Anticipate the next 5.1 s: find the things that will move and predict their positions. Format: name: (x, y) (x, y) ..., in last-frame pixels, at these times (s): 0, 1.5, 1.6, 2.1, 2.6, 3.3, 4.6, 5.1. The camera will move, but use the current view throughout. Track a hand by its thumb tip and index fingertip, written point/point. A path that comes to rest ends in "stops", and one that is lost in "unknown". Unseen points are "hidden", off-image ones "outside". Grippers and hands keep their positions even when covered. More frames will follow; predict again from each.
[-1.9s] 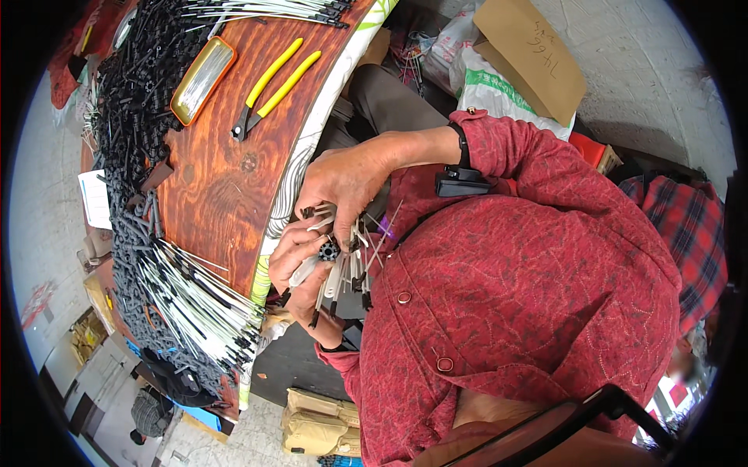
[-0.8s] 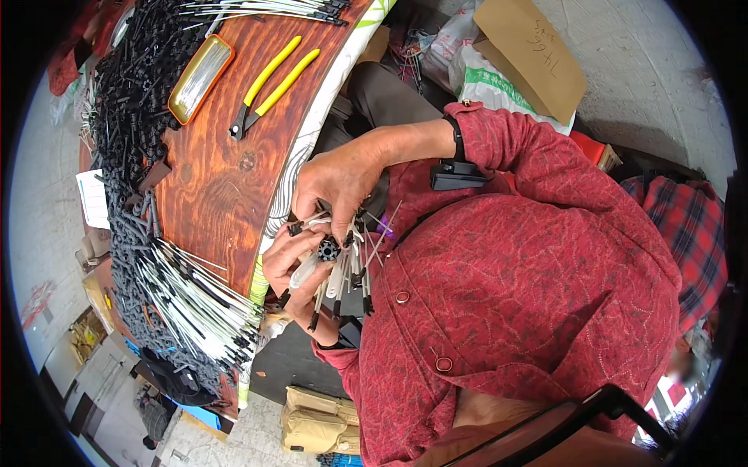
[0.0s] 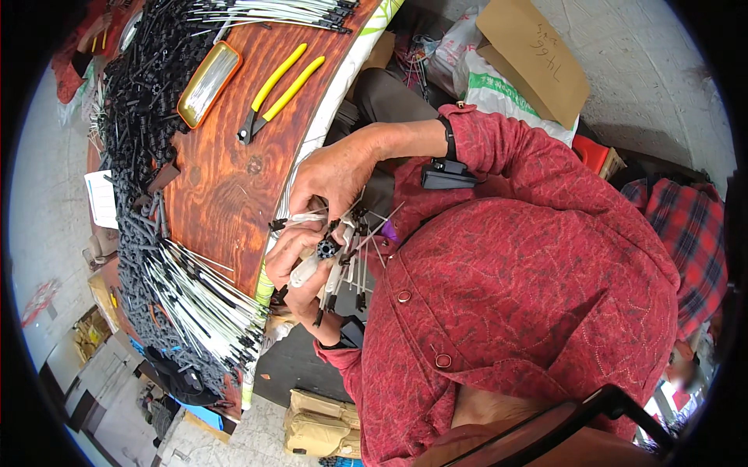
umbrella frame with white ribs and black hub: (326, 249) (337, 231) (337, 232) (334, 235) (338, 237) (334, 241) (302, 220) (294, 222)
left hand: (337, 260)/(317, 235) (350, 239)/(325, 228) (348, 241)/(323, 228) (342, 240)/(320, 227) (341, 243)/(320, 230) (330, 251)/(316, 235) (282, 257)/(261, 244) (330, 233)/(276, 234)
right hand: (341, 237)/(322, 223) (356, 235)/(335, 216) (355, 235)/(336, 217) (354, 238)/(336, 217) (355, 240)/(338, 221) (354, 244)/(334, 224) (316, 229)/(307, 210) (309, 228)/(299, 207)

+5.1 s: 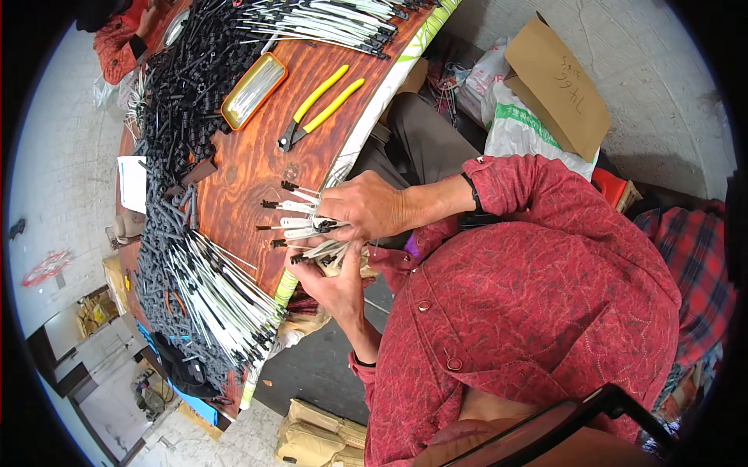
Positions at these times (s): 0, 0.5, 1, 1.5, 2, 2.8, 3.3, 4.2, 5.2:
umbrella frame with white ribs and black hub: (324, 228) (313, 226) (312, 232) (303, 234) (310, 234) (350, 257) (352, 253) stops
left hand: (356, 242)/(305, 236) (327, 236)/(299, 232) (335, 235)/(310, 229) (305, 241)/(290, 232) (320, 234)/(303, 229) (364, 260)/(346, 245) (353, 249)/(339, 243) (363, 252)/(344, 239) (358, 251)/(346, 234)
right hand: (337, 235)/(329, 214) (332, 229)/(323, 209) (334, 228)/(323, 209) (347, 252)/(314, 221) (359, 256)/(320, 218) (376, 232)/(372, 230) (364, 241)/(355, 238) (363, 239)/(364, 237) (373, 233)/(343, 236)

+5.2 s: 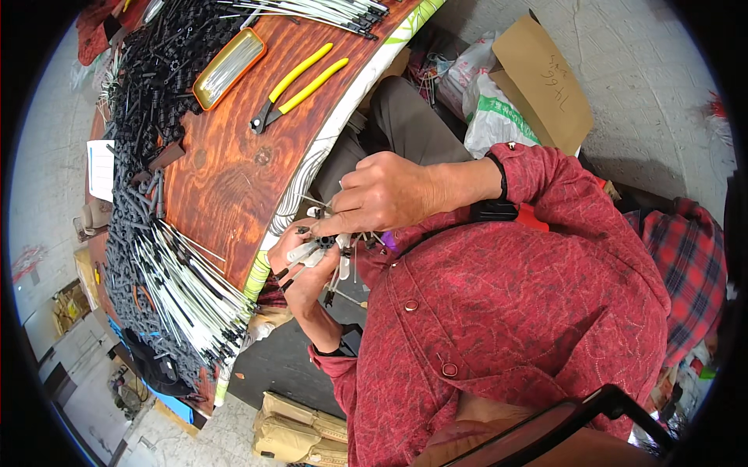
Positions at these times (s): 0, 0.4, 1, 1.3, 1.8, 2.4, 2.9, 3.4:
umbrella frame with white ribs and black hub: (326, 242) (331, 243) (336, 244) (333, 245) (343, 249) (319, 237) (336, 213) (334, 222)
left hand: (332, 244)/(319, 226) (342, 243)/(311, 218) (348, 244)/(314, 231) (348, 245)/(326, 236) (362, 238)/(340, 232) (340, 238)/(331, 226) (345, 219)/(332, 200) (352, 227)/(339, 211)
right hand: (348, 225)/(317, 228) (352, 232)/(350, 222) (355, 231)/(356, 226) (352, 235)/(357, 228) (358, 238)/(365, 236) (349, 224)/(356, 210) (355, 208)/(335, 211) (341, 209)/(347, 215)

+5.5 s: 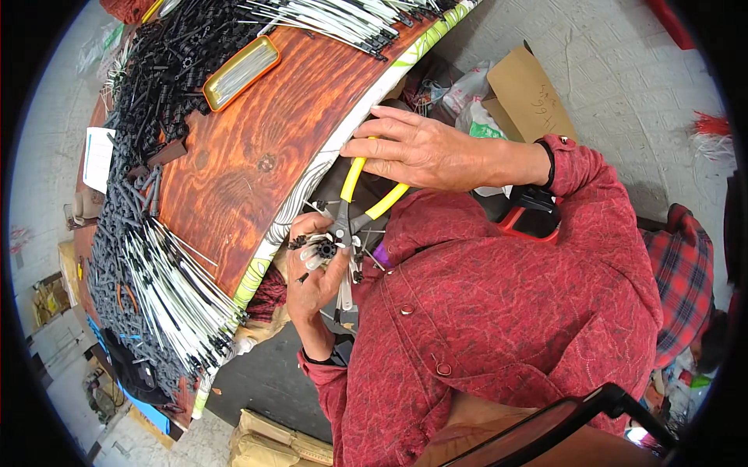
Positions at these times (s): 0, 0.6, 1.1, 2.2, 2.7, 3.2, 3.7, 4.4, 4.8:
umbrella frame with white ribs and black hub: (326, 249) (330, 251) (265, 295) (340, 262) (346, 256) (350, 254) (349, 253) (361, 259) (353, 258)
yellow-handled pliers: (362, 198) (373, 197) (402, 160) (407, 192) (402, 198) (395, 208) (394, 208) (415, 222) (410, 221)
left hand: (345, 248)/(326, 225) (348, 251)/(330, 227) (305, 263)/(289, 244) (359, 261)/(340, 231) (366, 255)/(345, 226) (367, 253)/(350, 225) (367, 254)/(353, 231) (379, 267)/(357, 234) (347, 286)/(287, 260)
right hand: (397, 175)/(374, 166) (404, 180)/(403, 169) (425, 159)/(438, 152) (440, 181)/(417, 189) (426, 191)/(403, 202) (425, 195)/(397, 207) (423, 196)/(393, 210) (426, 229)/(456, 231) (421, 229)/(448, 232)

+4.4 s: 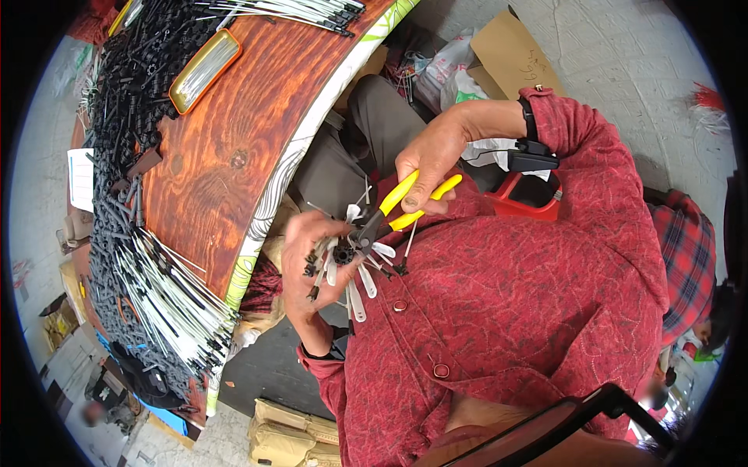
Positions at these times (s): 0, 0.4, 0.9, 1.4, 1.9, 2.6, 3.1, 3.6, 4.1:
umbrella frame with white ribs and black hub: (342, 252) (334, 252) (332, 260) (327, 267) (326, 261) (332, 258) (327, 257) stops
yellow-handled pliers: (395, 210) (389, 210) (388, 218) (387, 224) (383, 223) (391, 215) (382, 219) stops
left hand: (363, 258)/(336, 226) (331, 281)/(265, 261) (342, 275)/(321, 249) (348, 264)/(332, 244) (346, 261)/(327, 248) (348, 254)/(331, 233) (343, 256)/(327, 242) (340, 260)/(329, 247) (341, 261)/(329, 248)
right hand: (410, 216)/(444, 213) (403, 216)/(435, 215) (400, 223)/(434, 222) (393, 226)/(433, 230) (417, 236)/(431, 215) (402, 211)/(414, 222) (382, 199)/(408, 243) (375, 199)/(404, 245) (384, 203)/(404, 230)

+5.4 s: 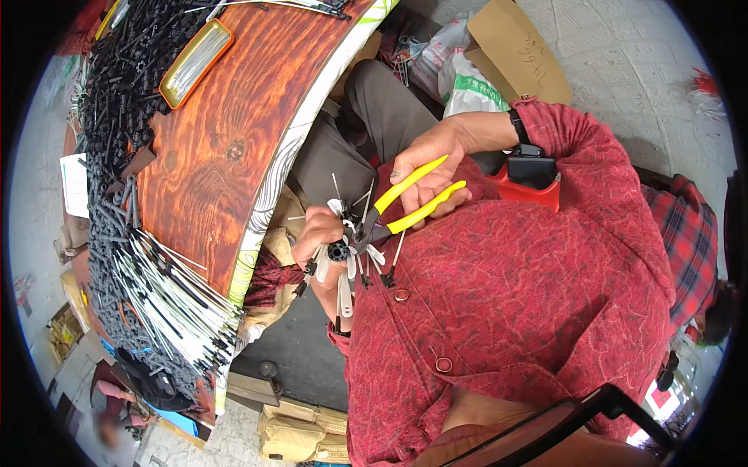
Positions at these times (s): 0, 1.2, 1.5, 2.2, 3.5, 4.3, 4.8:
umbrella frame with white ribs and black hub: (338, 251) (325, 247) (326, 248) (335, 251) (319, 256) (318, 257) (331, 250)
yellow-handled pliers: (397, 207) (375, 209) (374, 205) (391, 207) (369, 224) (367, 223) (386, 202)
left hand: (355, 258)/(340, 232) (342, 238)/(328, 226) (346, 240)/(332, 228) (353, 252)/(342, 233) (341, 246)/(326, 239) (343, 244)/(321, 239) (352, 243)/(328, 239)
right hand: (391, 183)/(423, 230) (418, 209)/(387, 188) (409, 201)/(389, 190) (420, 216)/(414, 218) (388, 218)/(397, 233) (385, 221)/(402, 227) (413, 211)/(402, 219)

